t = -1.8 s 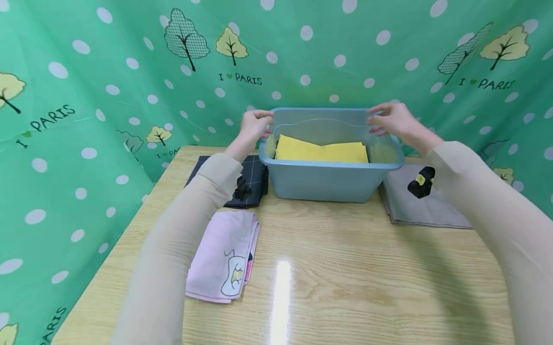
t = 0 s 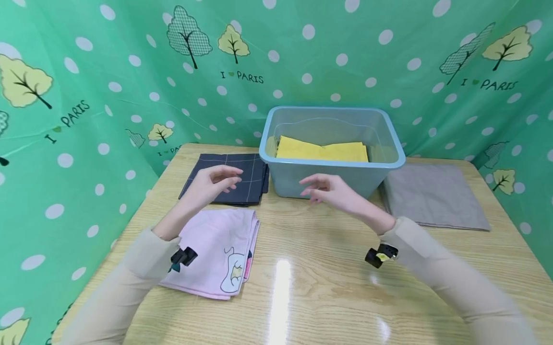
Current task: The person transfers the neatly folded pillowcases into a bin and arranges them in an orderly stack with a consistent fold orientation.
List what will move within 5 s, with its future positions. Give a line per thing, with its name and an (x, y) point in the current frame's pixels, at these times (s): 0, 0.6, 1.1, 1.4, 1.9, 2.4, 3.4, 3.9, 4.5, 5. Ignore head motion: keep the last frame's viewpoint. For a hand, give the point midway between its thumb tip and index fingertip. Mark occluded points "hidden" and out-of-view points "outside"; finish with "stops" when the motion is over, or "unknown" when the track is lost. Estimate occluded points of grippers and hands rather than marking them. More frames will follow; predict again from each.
left hand: (235, 176) (211, 190) (191, 200) (182, 207) (175, 214) (166, 220) (168, 234) (169, 237) (170, 235) (169, 231)
right hand: (302, 187) (287, 202) (275, 214) (269, 219) (262, 224) (255, 230) (248, 238) (240, 238) stops

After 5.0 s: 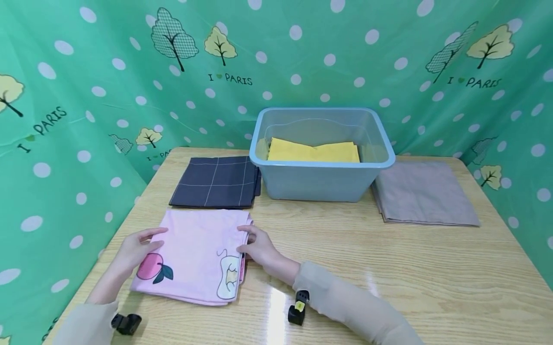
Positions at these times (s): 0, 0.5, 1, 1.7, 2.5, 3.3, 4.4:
pink folded pillowcase with peach print: (197, 253) (206, 249) (215, 246) (234, 240) (253, 235) (270, 227) (288, 212)
left hand: (159, 237) (164, 233) (173, 228) (189, 225) (206, 220) (221, 216) (233, 199)
right hand: (233, 241) (242, 233) (255, 229) (275, 222) (295, 215) (314, 209) (336, 192)

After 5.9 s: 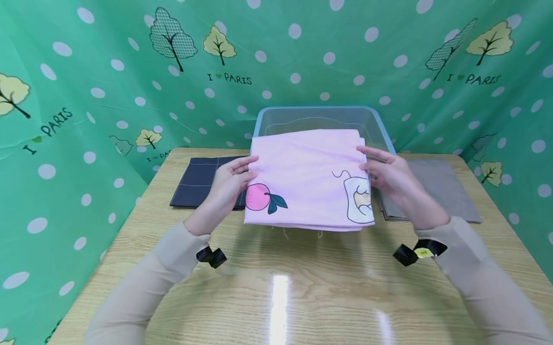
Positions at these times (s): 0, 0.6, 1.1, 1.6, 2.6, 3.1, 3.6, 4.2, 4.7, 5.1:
pink folded pillowcase with peach print: (308, 178) (314, 166) (316, 155) (317, 148) (322, 129) (324, 124) (325, 124) (322, 132) (317, 141) (315, 149)
left hand: (254, 164) (261, 151) (264, 140) (267, 134) (272, 114) (274, 109) (276, 109) (276, 122) (275, 121) (282, 121)
right hand: (356, 154) (360, 144) (362, 133) (361, 127) (363, 108) (365, 102) (365, 103) (361, 116) stops

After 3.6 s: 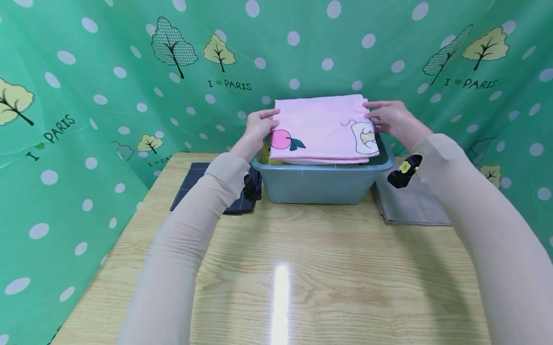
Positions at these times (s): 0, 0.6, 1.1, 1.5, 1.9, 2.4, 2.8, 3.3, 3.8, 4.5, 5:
pink folded pillowcase with peach print: (323, 128) (320, 137) (315, 145) (312, 153) stops
left hand: (275, 114) (275, 127) (274, 126) (281, 126) (285, 129) (295, 135) (306, 142) (321, 154) (339, 171) (355, 192) (360, 200)
right hand: (363, 107) (359, 120) (361, 122) (361, 123) (361, 131) (367, 138) (382, 144) (396, 157) (414, 169) (432, 180) (439, 188)

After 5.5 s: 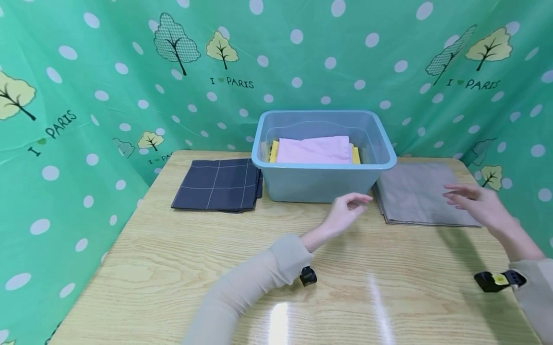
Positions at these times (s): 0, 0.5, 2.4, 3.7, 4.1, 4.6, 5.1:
grey folded pillowcase: (425, 194) (425, 194) (425, 194) (421, 193) (422, 195) (426, 202) (433, 209)
left hand: (369, 204) (373, 205) (383, 199) (384, 200) (384, 203) (391, 208) (400, 214)

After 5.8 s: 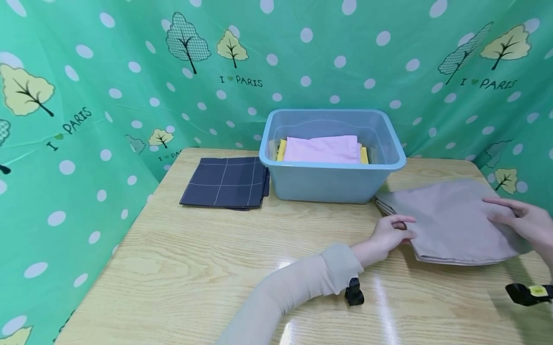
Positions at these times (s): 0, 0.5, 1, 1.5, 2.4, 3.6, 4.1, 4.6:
grey folded pillowcase: (454, 220) (459, 226) (448, 229) (433, 228) (406, 229) (381, 236) (375, 228) (368, 212)
left hand: (417, 229) (423, 235) (411, 238) (390, 237) (357, 231) (327, 236) (316, 234) (302, 219)

